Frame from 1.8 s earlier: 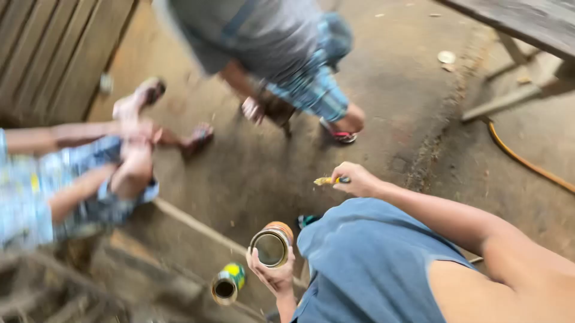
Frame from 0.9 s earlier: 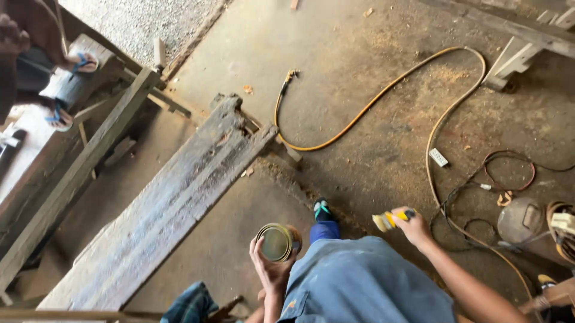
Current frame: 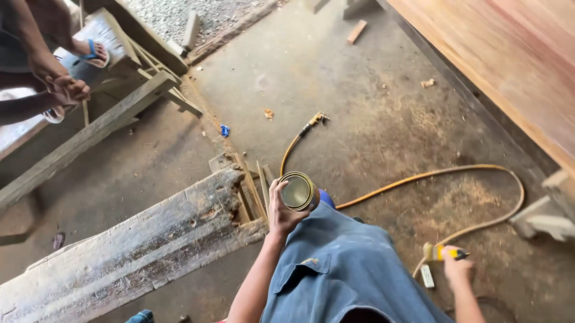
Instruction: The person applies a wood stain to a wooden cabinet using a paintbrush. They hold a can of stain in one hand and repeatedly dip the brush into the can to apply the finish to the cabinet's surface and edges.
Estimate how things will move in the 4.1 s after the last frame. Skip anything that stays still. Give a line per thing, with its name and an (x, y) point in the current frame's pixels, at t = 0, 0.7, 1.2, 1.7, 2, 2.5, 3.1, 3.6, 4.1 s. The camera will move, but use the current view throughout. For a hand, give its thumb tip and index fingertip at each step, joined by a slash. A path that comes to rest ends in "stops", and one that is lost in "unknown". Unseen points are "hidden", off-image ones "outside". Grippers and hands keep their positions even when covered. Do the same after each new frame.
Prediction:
orange can of wood stain: (298, 192) (250, 36) outside outside outside outside outside stops
yellow-handled paintbrush: (445, 253) (387, 89) outside outside outside outside outside outside outside
left hand: (313, 207)/(287, 182) (263, 50)/(240, 27) outside outside outside outside outside outside outside
right hand: (443, 252)/(465, 266) (390, 84)/(393, 85) outside outside outside outside outside outside outside

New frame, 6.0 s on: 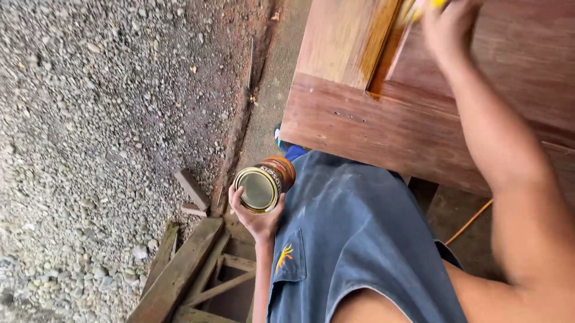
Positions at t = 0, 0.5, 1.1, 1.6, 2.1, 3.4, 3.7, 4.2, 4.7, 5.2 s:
orange can of wood stain: (263, 185) (264, 184) (258, 184) (257, 183) (262, 179) (282, 170) (277, 175) (284, 164) (285, 161) (269, 150)
yellow-handled paintbrush: (426, 5) (383, 60) (391, 22) (409, 57) (402, 81) (408, 23) (372, 71) (320, 143) (295, 175) (298, 192)
left hand: (281, 194)/(241, 189) (281, 193)/(242, 186) (276, 193)/(236, 189) (276, 192)/(235, 187) (282, 188)/(240, 182) (299, 182)/(261, 173) (296, 187)/(255, 178) (305, 181)/(260, 154) (304, 182)/(261, 145) (285, 179)/(248, 134)
right hand: (423, 13)/(433, 18) (382, 48)/(399, 49) (381, 38)/(400, 32) (398, 66)/(406, 61) (406, 67)/(410, 69) (410, 16)/(411, 12) (373, 65)/(375, 61) (313, 142)/(312, 134) (287, 171)/(292, 170) (299, 191)/(294, 186)

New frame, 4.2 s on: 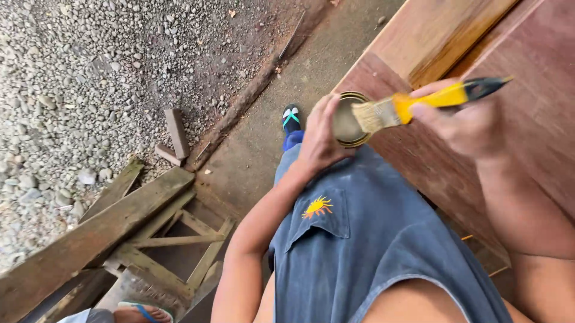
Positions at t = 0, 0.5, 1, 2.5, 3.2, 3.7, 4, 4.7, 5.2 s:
orange can of wood stain: (350, 119) (354, 116) (345, 99) (303, 94) (291, 96) (294, 91) (296, 91) (307, 79) (314, 62)
yellow-handled paintbrush: (424, 102) (397, 120) (386, 141) (447, 46) (415, 50) (440, 7) (433, 17) outside (425, 36)
left hand: (358, 146)/(337, 98) (357, 147)/(344, 89) (341, 136)/(336, 72) (316, 114)/(280, 72) (306, 115)/(267, 78) (307, 112)/(269, 73) (308, 111)/(271, 73) (318, 100)/(283, 58) (323, 85)/(296, 33)
right hand: (417, 99)/(419, 91) (387, 115)/(396, 114) (386, 140)/(386, 132) (440, 50)/(444, 43) (424, 37)/(424, 40) (430, 14)/(432, 17) (418, 24)/(425, 25) outside (433, 29)/(437, 24)

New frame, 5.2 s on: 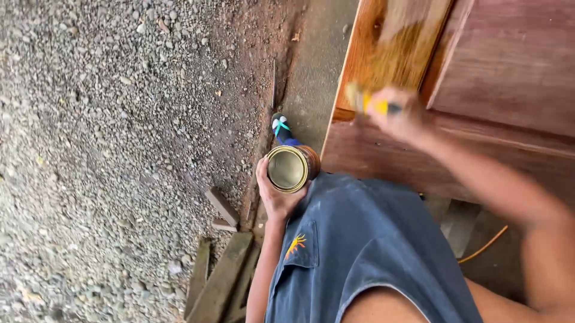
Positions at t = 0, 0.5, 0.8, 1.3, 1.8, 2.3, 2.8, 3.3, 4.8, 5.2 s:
orange can of wood stain: (291, 168) (228, 143) (203, 125) (206, 24) outside outside outside outside outside outside
yellow-handled paintbrush: (374, 102) (363, 121) (382, 104) outside outside outside outside outside outside outside
left hand: (308, 179)/(265, 157) (240, 165)/(207, 126) (218, 149)/(182, 107) (220, 60)/outside outside outside outside outside outside outside
right hand: (378, 93)/(379, 90) (364, 115)/(366, 116) (377, 101)/(383, 98) outside outside outside outside outside outside outside

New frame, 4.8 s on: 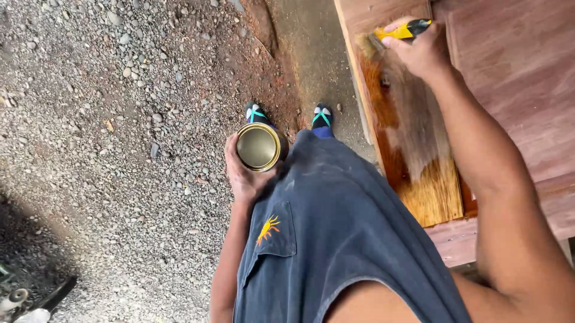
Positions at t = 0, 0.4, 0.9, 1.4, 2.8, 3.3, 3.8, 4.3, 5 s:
orange can of wood stain: (261, 147) (256, 150) (255, 145) (269, 137) (267, 138) (271, 135) (290, 103) outside outside
yellow-handled paintbrush: (394, 34) (382, 2) (396, 41) (403, 128) (404, 28) outside (475, 5) (458, 74) (403, 36)
left hand: (278, 166)/(234, 139) (275, 167)/(231, 142) (274, 162)/(230, 137) (286, 154)/(247, 123) (284, 155)/(242, 127) (286, 153)/(245, 122) (300, 127)/(261, 88) (294, 36)/outside outside
right hand: (387, 52)/(387, 43) (378, 16)/(379, 12) (385, 53)/(389, 49) (399, 125)/(399, 120) (399, 43)/(399, 30) outside (468, 12)/(465, 13) (458, 57)/(466, 67) (407, 33)/(410, 41)

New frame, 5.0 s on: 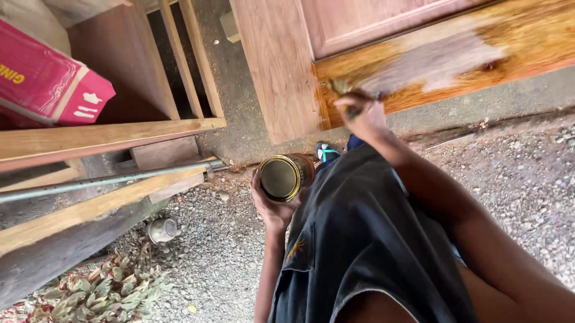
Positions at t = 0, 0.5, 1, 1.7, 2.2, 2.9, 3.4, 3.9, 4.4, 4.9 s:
orange can of wood stain: (284, 177) (286, 166) (306, 146) (352, 116) (357, 94) (331, 83) (320, 55) (306, 56) (269, 82) (252, 93)
yellow-handled paintbrush: (346, 98) (366, 96) (412, 79) (382, 101) (435, 91) (427, 38) (502, 9) outside outside (319, 4)
left hand: (304, 191)/(257, 170) (306, 182)/(259, 157) (323, 164)/(285, 131) (369, 142)/(332, 98) (372, 116)/(339, 76) (352, 95)/(300, 69) (339, 73)/(292, 42) (324, 71)/(280, 43) (290, 91)/(242, 75) (274, 108)/(226, 94)
right hand: (344, 95)/(351, 92) (360, 104)/(362, 92) (402, 81)/(414, 71) (369, 101)/(376, 96) (428, 97)/(426, 88) (416, 41)/(417, 38) (495, 10)/(494, 14) outside outside outside

